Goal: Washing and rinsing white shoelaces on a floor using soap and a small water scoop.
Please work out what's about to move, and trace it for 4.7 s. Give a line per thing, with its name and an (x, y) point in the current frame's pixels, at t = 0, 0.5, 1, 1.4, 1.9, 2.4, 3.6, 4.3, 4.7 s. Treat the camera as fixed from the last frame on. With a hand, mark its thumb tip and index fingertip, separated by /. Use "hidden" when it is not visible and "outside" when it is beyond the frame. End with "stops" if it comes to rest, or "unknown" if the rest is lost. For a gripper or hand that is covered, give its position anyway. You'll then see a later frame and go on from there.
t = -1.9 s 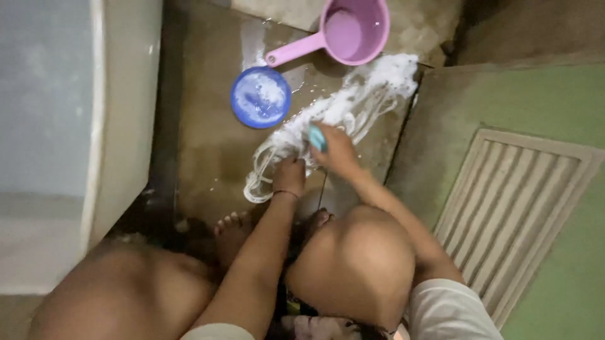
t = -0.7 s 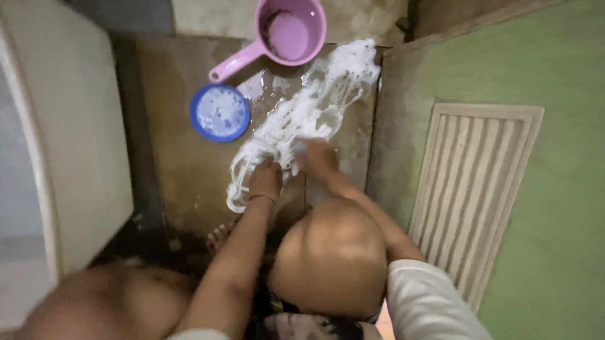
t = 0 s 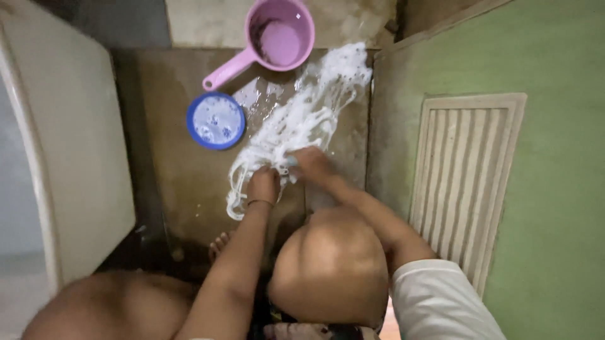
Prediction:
white shoelaces: (268, 159) (268, 159) (269, 164) (267, 162) (270, 182) (270, 196) (263, 203) stops
light blue scrub brush: (292, 161) (298, 142) (291, 173) (284, 168) (338, 123) (338, 162) stops
blue plastic bowl: (216, 121) (216, 121) (216, 121) (216, 121) (216, 121) (216, 121) (203, 122) (221, 131) (202, 122)
left hand: (276, 175)/(275, 177) (275, 175)/(276, 179) (278, 182)/(278, 183) (278, 180)/(278, 181) (255, 178)/(245, 170) (247, 174)/(234, 170) (215, 141)/(217, 140) (213, 132)/(209, 121) (197, 106)/(190, 98)
right hand: (289, 168)/(290, 156) (292, 148)/(293, 137) (291, 178)/(288, 166) (286, 173)/(283, 167) (335, 124)/(343, 113) (341, 133)/(342, 116) (320, 162)/(326, 122) (315, 157)/(322, 119) (306, 156)/(315, 120)

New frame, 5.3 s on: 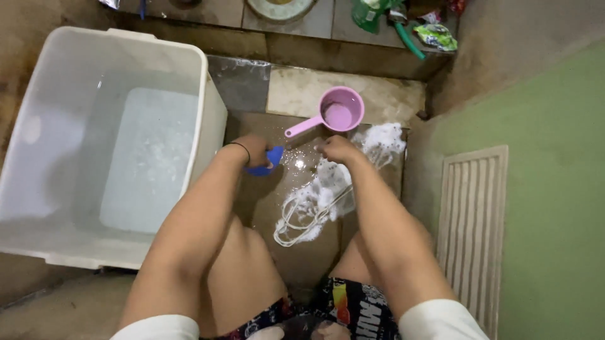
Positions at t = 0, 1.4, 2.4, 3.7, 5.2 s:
blue plastic bowl: (267, 161) (280, 108) (281, 93) (279, 95) (335, 28)
pink water scoop: (340, 110) (323, 104) (366, 93) (360, 107) (404, 93)
left hand: (270, 166)/(270, 155) (289, 130)/(294, 128) (286, 103)/(278, 90) (289, 113)/(289, 101) (328, 161)/(323, 157)
right hand: (315, 149)/(319, 154) (322, 138)/(331, 137) (370, 127)/(370, 135) (363, 135)/(365, 144) (403, 126)/(401, 130)

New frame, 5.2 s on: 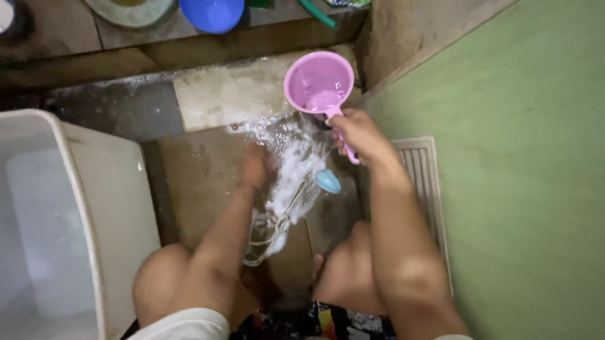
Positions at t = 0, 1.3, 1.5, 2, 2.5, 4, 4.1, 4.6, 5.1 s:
white shoelaces: (278, 227) (265, 216) (260, 206) (237, 157) (232, 144) hidden hidden hidden (238, 185)
pink water scoop: (320, 83) (286, 129) (285, 134) (269, 134) (257, 124) (153, 140) (99, 151) (88, 222) outside
left hand: (273, 159)/(266, 156) (263, 229)/(269, 220) (264, 202)/(258, 196) (242, 143)/(243, 132) (236, 127)/(242, 122) (245, 144)/(243, 140) (256, 150)/(258, 152) (186, 166)/(193, 167) (205, 155)/(212, 157)
right hand: (329, 121)/(330, 123) (313, 157)/(317, 165) (317, 163)/(323, 166) (291, 171)/(297, 157) (275, 169)/(283, 153) (225, 187)/(212, 165) (191, 202)/(176, 187) (130, 236)/(141, 234) (60, 251)/(73, 266)

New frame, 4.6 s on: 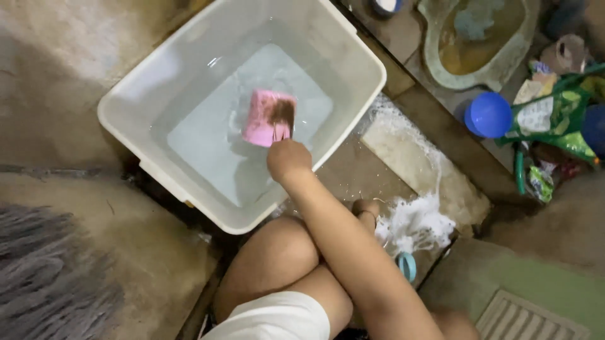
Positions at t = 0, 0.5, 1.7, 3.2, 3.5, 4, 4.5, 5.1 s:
white shoelaces: hidden (380, 205) hidden (518, 180) (438, 184) (421, 194) (456, 204) (423, 203)
pink water scoop: (269, 118) (267, 92) (522, 190) (464, 193) (463, 198) (448, 209) (455, 205) (442, 211)
left hand: (351, 157)/(349, 161) (358, 163)/(357, 167) (455, 169)/(450, 171) (552, 167)/(523, 177) (437, 187)/(447, 170) (415, 206)/(416, 198) (454, 194)/(475, 189) (423, 219)/(424, 208)
right hand: (278, 154)/(279, 160) (310, 131)/(299, 145) (498, 239)/(507, 232) (465, 230)/(455, 228) (463, 234)/(453, 228) (453, 241)/(442, 236) (461, 242)/(452, 235) (452, 242)/(440, 239)

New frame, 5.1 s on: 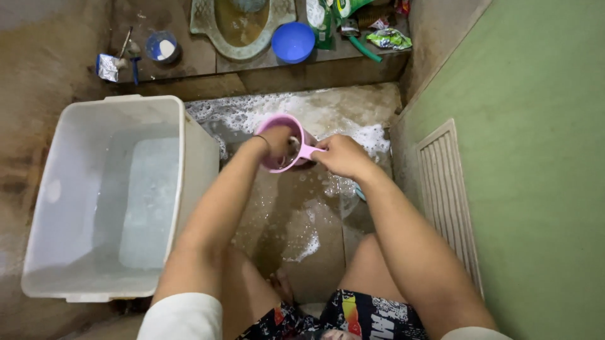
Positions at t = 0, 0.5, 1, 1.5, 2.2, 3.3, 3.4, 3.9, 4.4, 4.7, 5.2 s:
white shoelaces: (292, 146) (267, 127) (251, 134) (245, 146) (242, 149) (248, 147) (250, 148) (245, 124) (246, 91) (282, 141) (274, 139)
pink water scoop: (284, 144) (293, 128) (299, 118) (313, 98) (318, 87) (318, 101) (316, 101) (310, 107) (280, 128) (275, 130) (271, 133)
left hand: (301, 157)/(302, 148) (258, 121)/(257, 114) (222, 112)/(245, 123) (201, 110)/(245, 142) (213, 105)/(233, 142) (227, 103)/(236, 135) (231, 104)/(236, 134) (222, 83)/(228, 112) (213, 49)/(231, 86) (287, 133)/(294, 133) (306, 157)/(302, 131)
right hand: (311, 157)/(313, 160) (332, 146)/(328, 147) (340, 141)/(335, 140) (349, 132)/(345, 125) (350, 127)/(348, 121) (351, 132)/(351, 127) (349, 133)/(350, 125) (343, 138)/(342, 132) (321, 155)/(316, 152) (318, 155)/(313, 151) (314, 158)/(311, 152)

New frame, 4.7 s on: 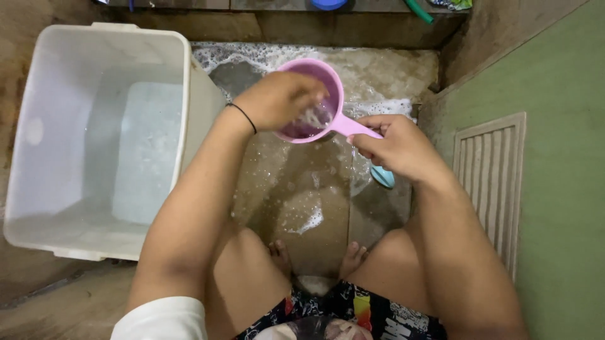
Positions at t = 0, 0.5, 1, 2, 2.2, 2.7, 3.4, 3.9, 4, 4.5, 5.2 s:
white shoelaces: (310, 115) (300, 110) (291, 105) (262, 130) (262, 130) (271, 141) (281, 157) (290, 134) (283, 118) (303, 101) hidden
pink water scoop: (306, 101) (300, 104) (308, 108) (356, 57) (359, 57) (356, 60) (356, 63) (358, 57) (354, 53) (343, 48) (332, 49)
left hand: (318, 107)/(326, 106) (331, 133)/(329, 102) (296, 112)/(303, 95) (267, 125)/(274, 117) (272, 123)/(277, 119) (280, 138)/(285, 136) (278, 160)/(272, 152) (293, 135)/(293, 132) (303, 122)/(291, 125) (317, 91)/(309, 98) (314, 82)/(315, 92)
right hand: (354, 140)/(347, 133) (347, 142)/(343, 133) (355, 145)/(350, 135) (389, 115)/(391, 103) (393, 115)/(392, 102) (389, 115)/(388, 102) (388, 118)/(389, 105) (388, 116)/(391, 102) (386, 113)/(393, 96) (366, 111)/(374, 93) (364, 106)/(370, 84)

